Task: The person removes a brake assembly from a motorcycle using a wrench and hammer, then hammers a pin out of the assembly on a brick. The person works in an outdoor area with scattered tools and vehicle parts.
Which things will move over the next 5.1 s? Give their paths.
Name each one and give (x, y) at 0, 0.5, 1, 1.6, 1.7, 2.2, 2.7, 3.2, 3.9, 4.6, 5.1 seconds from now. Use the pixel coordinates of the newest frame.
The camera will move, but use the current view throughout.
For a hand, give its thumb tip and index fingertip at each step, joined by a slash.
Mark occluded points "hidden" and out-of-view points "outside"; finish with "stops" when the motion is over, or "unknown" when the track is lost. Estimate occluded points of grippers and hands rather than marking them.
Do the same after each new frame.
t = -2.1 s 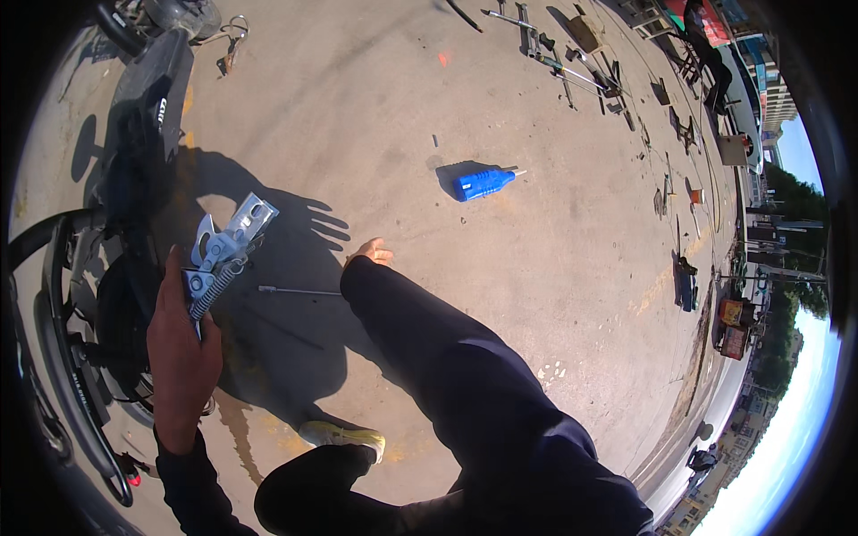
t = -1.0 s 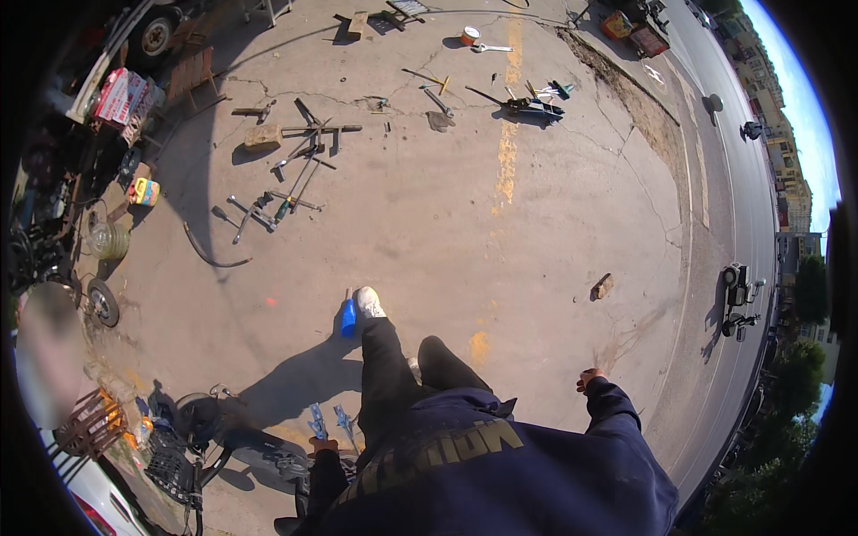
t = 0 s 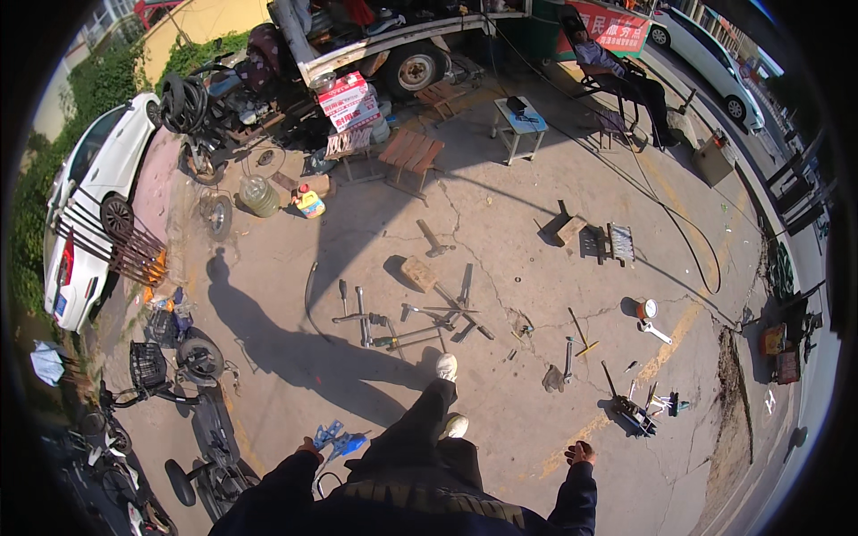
chrome kickstand assembly with spring: (335, 441) (390, 329) (412, 275) (411, 268) (422, 254) (408, 101) (483, 135) (537, 114) (535, 124) (534, 115) (534, 147)
left hand: (319, 458)/(307, 442) (378, 357)/(370, 339) (406, 296)/(392, 284) (430, 283)/(406, 284) (430, 261)/(413, 264) (410, 106)/(402, 105) (502, 127)/(501, 137) (542, 103)/(551, 110) (537, 110)/(548, 117) (545, 102)/(550, 109) (543, 137)/(550, 143)
right hand: (576, 441)/(575, 439) (568, 388)/(565, 389) (595, 311)/(595, 318) (575, 206)/(573, 211) (586, 207)/(585, 213) (565, 139)/(566, 144) (481, 61)/(484, 64) (435, 74)/(438, 76) (420, 78)/(418, 83) (427, 74)/(427, 78) (426, 88)/(425, 91)

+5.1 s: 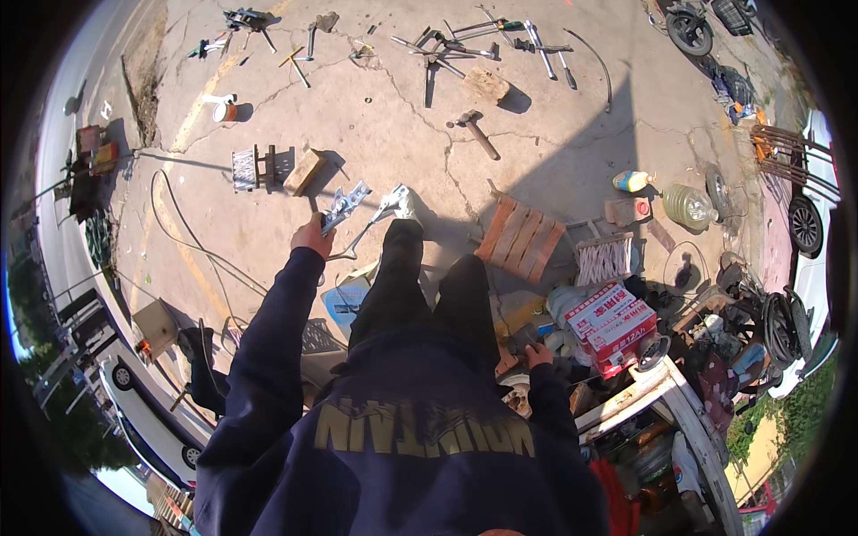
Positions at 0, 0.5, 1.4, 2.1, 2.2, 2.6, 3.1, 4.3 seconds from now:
chrome kickstand assembly with spring: (349, 214) (380, 145) (390, 120) (397, 127) (396, 127) (395, 130) (364, 135) (359, 144)
ball-peen hammer with wooden handle: (477, 133) (477, 133) (476, 128) (433, 131) (432, 131) (436, 132) (460, 140) (460, 140)
weathered wooden block with holes: (487, 86) (487, 86) (487, 86) (487, 86) (487, 86) (487, 86) (489, 83) (393, 123)
brown slatted wooden folding stool: (520, 239) (521, 223) hidden hidden hidden hidden (504, 195) hidden
left hand: (332, 234)/(322, 223) (365, 153)/(372, 137) (383, 108)/(384, 105) (386, 116)/(385, 115) (387, 116)/(385, 116) (383, 124)/(380, 127) (358, 130)/(352, 130) (352, 137)/(346, 138)
right hand: (527, 347)/(528, 345) (502, 210)/(501, 212) (484, 146)/(491, 140) (436, 146)/(443, 147) (436, 147)/(443, 148) (441, 146)/(448, 145) (498, 97)/(504, 69) (368, 189)/(376, 194)

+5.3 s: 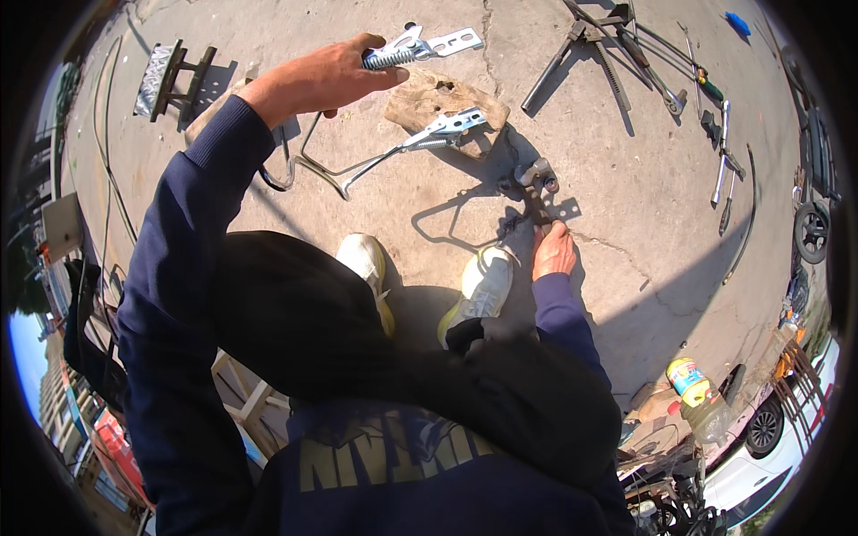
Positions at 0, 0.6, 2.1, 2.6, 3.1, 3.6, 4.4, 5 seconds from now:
chrome kickstand assembly with spring: (375, 107) (363, 128) (389, 127) (389, 127) (401, 120) stops
ball-peen hammer with wooden handle: (539, 201) (547, 161) (508, 139) (530, 138) (540, 129) (549, 136) (504, 149) (543, 144)
left hand: (407, 79)/(375, 58) (379, 89)/(364, 79) (397, 99)/(373, 85) (399, 105)/(376, 86) (414, 97)/(390, 82) (417, 95)/(394, 80) (402, 87)/(376, 74) (417, 85)/(392, 75)
right hand: (537, 228)/(553, 225) (540, 200)/(538, 221) (501, 180)/(517, 193) (521, 182)/(528, 199) (528, 176)/(531, 196) (533, 184)/(534, 203) (486, 183)/(506, 195) (516, 186)/(527, 194)

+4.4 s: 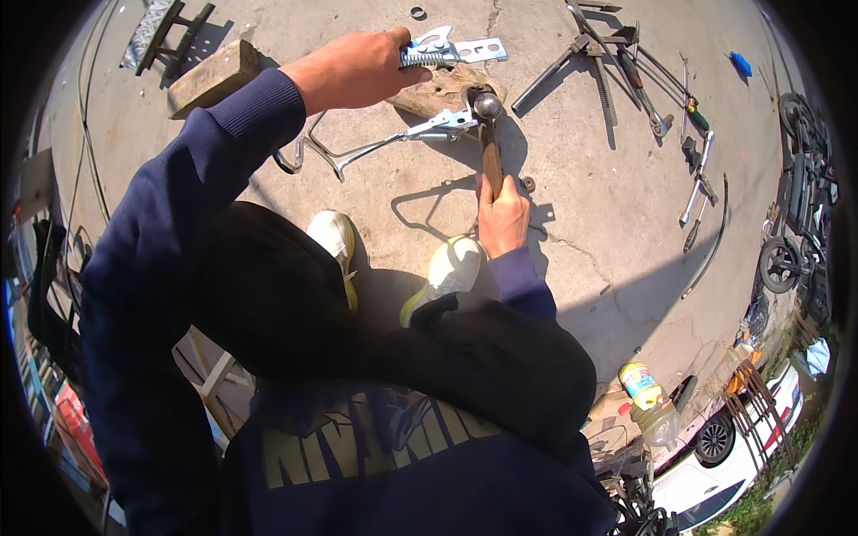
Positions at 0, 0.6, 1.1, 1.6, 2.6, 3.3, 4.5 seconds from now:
chrome kickstand assembly with spring: (395, 100) (393, 102) (407, 97) (396, 93) (400, 96) (393, 131) (414, 119)
ball-peen hammer with wooden handle: (491, 145) (530, 146) (510, 129) (493, 115) (556, 135) (594, 194) (594, 194)
left hand: (401, 72)/(376, 55) (416, 72)/(391, 58) (422, 72)/(398, 58) (420, 66)/(394, 51) (425, 76)/(398, 59) (406, 104)/(398, 92) (421, 145)/(410, 136)
right hand: (465, 175)/(482, 188) (495, 180)/(503, 189) (495, 161)/(503, 182) (481, 159)/(496, 182) (524, 167)/(511, 186) (520, 189)/(526, 141) (471, 103)/(448, 99)

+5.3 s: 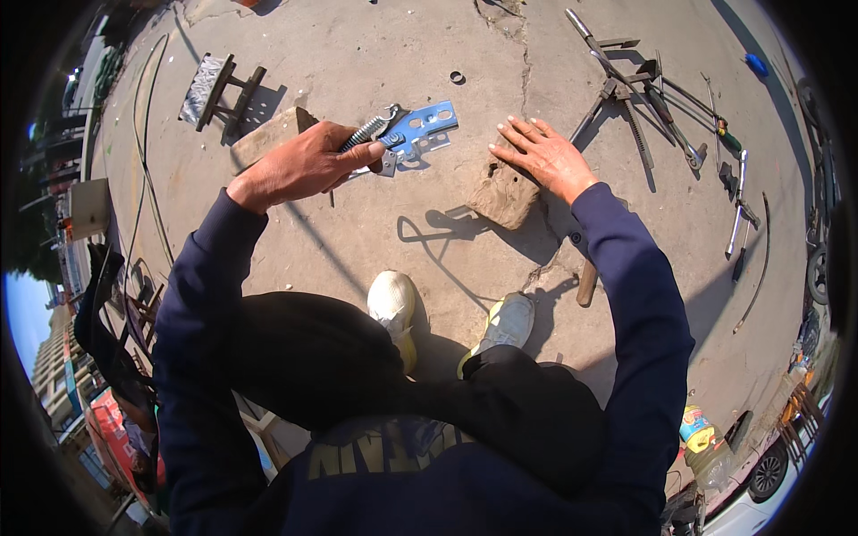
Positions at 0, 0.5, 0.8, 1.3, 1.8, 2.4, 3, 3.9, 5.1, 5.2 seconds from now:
chrome kickstand assembly with spring: (375, 141) (445, 161) (448, 164) (433, 153) (424, 152) (418, 157) (426, 154) (445, 151) (458, 131) (462, 138)
ball-peen hammer with wooden handle: (589, 275) (589, 275) (600, 229) (597, 222) (597, 233) (599, 221) (604, 214) (523, 174) (552, 177) (548, 191)
weathered wooden block with holes: (509, 188) (520, 170) (522, 168) (522, 168) (510, 158) (511, 178) stops
left hand: (384, 150)/(363, 173) (459, 212)/(441, 199) (462, 217)/(441, 205) (445, 203)/(418, 193) (443, 200)/(413, 194) (446, 201)/(418, 192) (461, 196)/(410, 205) (483, 164)/(445, 179) (483, 140)/(438, 155) (487, 152)/(439, 165)
right hand: (526, 158)/(496, 132) (497, 214)/(549, 176) (576, 253)/(608, 247) (569, 237)/(609, 228) (482, 197)/(534, 147) (583, 235)/(611, 224) (584, 247)/(584, 266) (528, 209)/(542, 218) (544, 222)/(556, 231) (542, 236)/(553, 242)

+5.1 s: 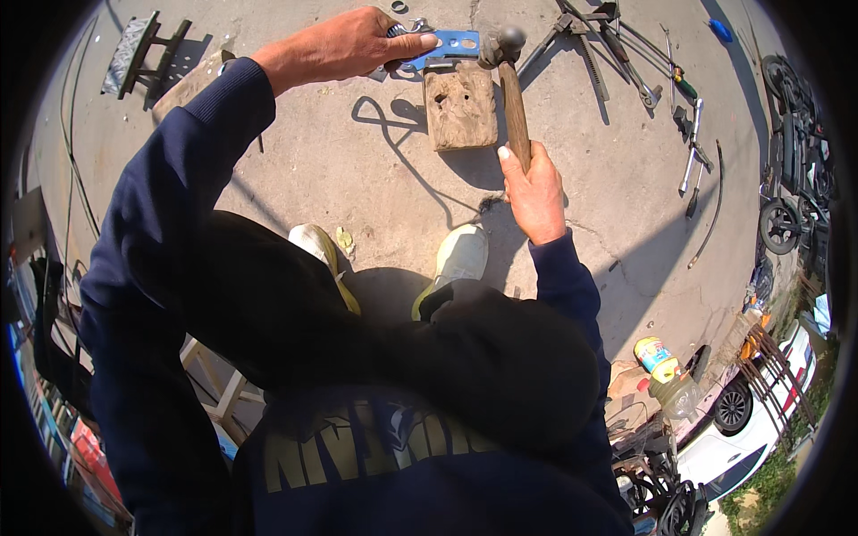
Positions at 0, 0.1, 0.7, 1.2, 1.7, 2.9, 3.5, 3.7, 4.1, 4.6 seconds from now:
chrome kickstand assembly with spring: (409, 47) (413, 53) (361, 143) (317, 180) (350, 166) (338, 157) (334, 155) (340, 145) (327, 151) (328, 150)
ball-peen hammer with wooden handle: (512, 96) (506, 113) (503, 107) (523, 111) (509, 43) (445, 151) (500, 128) (460, 147) (460, 133) (479, 123)
weathered wooden block with holes: (460, 107) (460, 107) (460, 107) (460, 107) (432, 86) (413, 78) stops
left hand: (438, 54)/(384, 75) (443, 66)/(386, 85) (397, 156)/(354, 180) (363, 203)/(339, 213) (389, 195)/(366, 202) (401, 176)/(374, 194) (393, 179)/(372, 188) (393, 170)/(370, 187) (384, 171)/(364, 186) (385, 173)/(364, 186)
right hand: (500, 147)/(512, 157) (498, 162)/(508, 169) (473, 151)/(498, 148) (482, 148)/(494, 141) (472, 79)/(487, 77) (458, 202)/(473, 202) (493, 178)/(499, 186) (467, 194)/(485, 187) (459, 191)/(474, 188) (477, 187)/(489, 182)

